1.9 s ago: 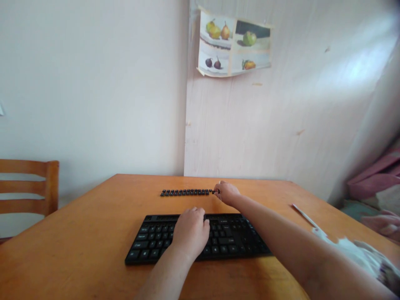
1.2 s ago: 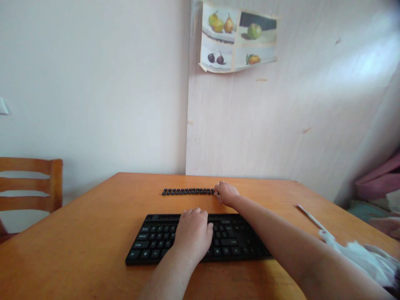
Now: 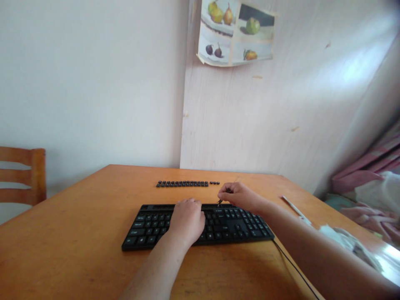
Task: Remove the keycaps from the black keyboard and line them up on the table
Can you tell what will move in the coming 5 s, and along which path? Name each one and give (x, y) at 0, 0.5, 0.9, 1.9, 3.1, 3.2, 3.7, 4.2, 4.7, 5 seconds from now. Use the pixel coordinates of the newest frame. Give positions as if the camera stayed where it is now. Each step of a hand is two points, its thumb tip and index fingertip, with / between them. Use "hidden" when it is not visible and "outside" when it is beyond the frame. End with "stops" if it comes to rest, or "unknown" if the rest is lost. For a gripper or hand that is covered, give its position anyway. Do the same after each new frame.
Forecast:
wire keycap puller with black handle: (225, 195) (225, 196) (223, 199) (229, 199) (228, 205) (228, 205) (228, 203) (226, 200) (227, 200) (228, 205)
right hand: (219, 196)/(221, 199) (218, 204)/(219, 207) (216, 205)/(218, 209) (219, 203)/(222, 206) (221, 212)/(220, 210) (221, 212)/(221, 210) (221, 211)/(221, 210) (221, 210)/(220, 211) (220, 208)/(220, 207) (221, 213)/(221, 210)

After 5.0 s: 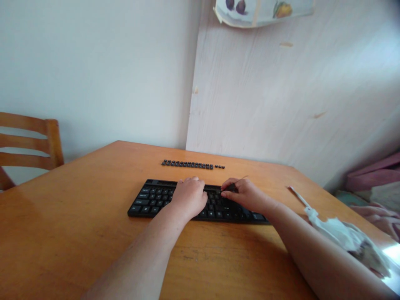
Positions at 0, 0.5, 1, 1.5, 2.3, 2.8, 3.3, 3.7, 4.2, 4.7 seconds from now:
wire keycap puller with black handle: (231, 187) (232, 183) (239, 178) (232, 181) (233, 179) (231, 186) (232, 179) (232, 165) (223, 166) (221, 167)
wide black keycap: hidden hidden (224, 186) (217, 186) (212, 182) (214, 184) (216, 179) (223, 167) (217, 168) (216, 169)
left hand: (205, 192)/(204, 191) (205, 192)/(204, 191) (205, 192)/(203, 191) (216, 182)/(216, 184) (210, 180)/(210, 181) (211, 181)/(212, 181) (210, 177)/(210, 180) (208, 189)/(208, 188) (210, 194)/(208, 193) (210, 195)/(208, 195)
right hand: (223, 194)/(223, 191) (223, 189)/(224, 189) (229, 179)/(232, 182) (222, 185)/(221, 185) (228, 180)/(221, 168) (221, 188)/(217, 179) (222, 182)/(219, 179) (228, 170)/(227, 169) (222, 170)/(220, 170) (220, 170)/(218, 169)

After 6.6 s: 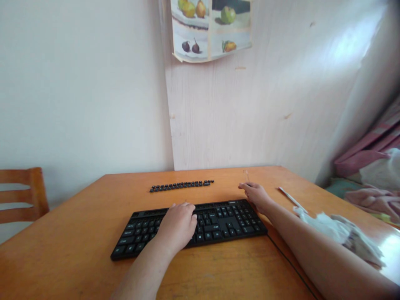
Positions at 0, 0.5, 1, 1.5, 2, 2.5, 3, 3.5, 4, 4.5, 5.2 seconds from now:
left hand: (195, 215)/(197, 214) (194, 215)/(196, 214) (194, 215)/(196, 216) (192, 215)/(193, 220) stops

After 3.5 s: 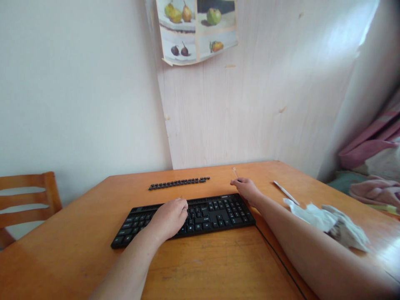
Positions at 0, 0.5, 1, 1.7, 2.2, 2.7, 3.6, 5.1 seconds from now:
wire keycap puller with black handle: (237, 178) (237, 178) (237, 178) (241, 175) (241, 178) (235, 180) (223, 184) (216, 191)
left hand: (185, 210)/(186, 215) (185, 210)/(186, 215) (185, 210)/(186, 215) (186, 209)/(186, 215) (186, 210)/(187, 215) (186, 210)/(186, 216) (203, 224)/(193, 199) (205, 233)/(195, 201)
right hand: (232, 182)/(231, 185) (232, 182)/(231, 185) (231, 182)/(231, 185) (237, 173)/(233, 183) (242, 167)/(235, 176) (234, 167)/(230, 177) (214, 188)/(215, 189) (208, 194)/(211, 201)

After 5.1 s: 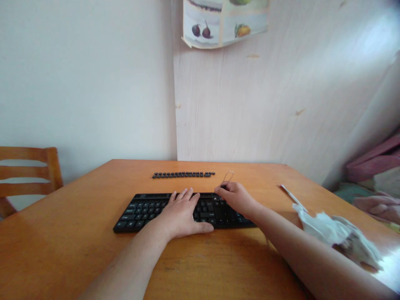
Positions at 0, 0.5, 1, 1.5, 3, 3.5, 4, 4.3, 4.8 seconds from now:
wire keycap puller with black handle: (224, 187) (222, 188) (220, 192) (221, 189) (221, 186) (221, 191) (227, 185) (237, 179) (232, 180)
small black keycap: hidden hidden hidden hidden (206, 195) (205, 195) (216, 184) (228, 179) (225, 182)
right hand: (216, 189)/(217, 196) (215, 191)/(218, 198) (214, 194)/(217, 202) (214, 191)/(216, 198) (210, 187)/(214, 192) (211, 193)/(208, 189) (217, 188)/(215, 185) (229, 182)/(228, 181) (226, 185)/(225, 184)

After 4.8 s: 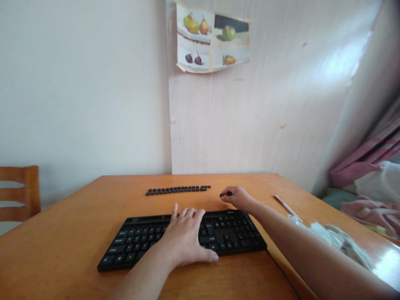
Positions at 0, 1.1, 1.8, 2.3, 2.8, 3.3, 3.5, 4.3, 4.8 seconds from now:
wire keycap puller with black handle: (229, 193) (220, 193) (234, 191) (228, 202) (224, 206) (224, 205) (226, 204) (225, 201) (223, 203)
small black keycap: (222, 196) (214, 196) stops
left hand: (217, 262)/(207, 214) (218, 265)/(207, 217) (218, 264)/(206, 217) (218, 263)/(206, 217) (219, 263)/(206, 217) (218, 264)/(207, 219) (218, 264)/(207, 219) (213, 224)/(207, 207) (210, 218)/(209, 214)
right hand: (223, 199)/(221, 197) (215, 199)/(214, 195) (224, 196)/(228, 197) (220, 204)/(224, 211) (219, 208)/(224, 214) (219, 210)/(220, 214) (222, 209)/(224, 214) (216, 201)/(221, 208) (212, 205)/(213, 209)

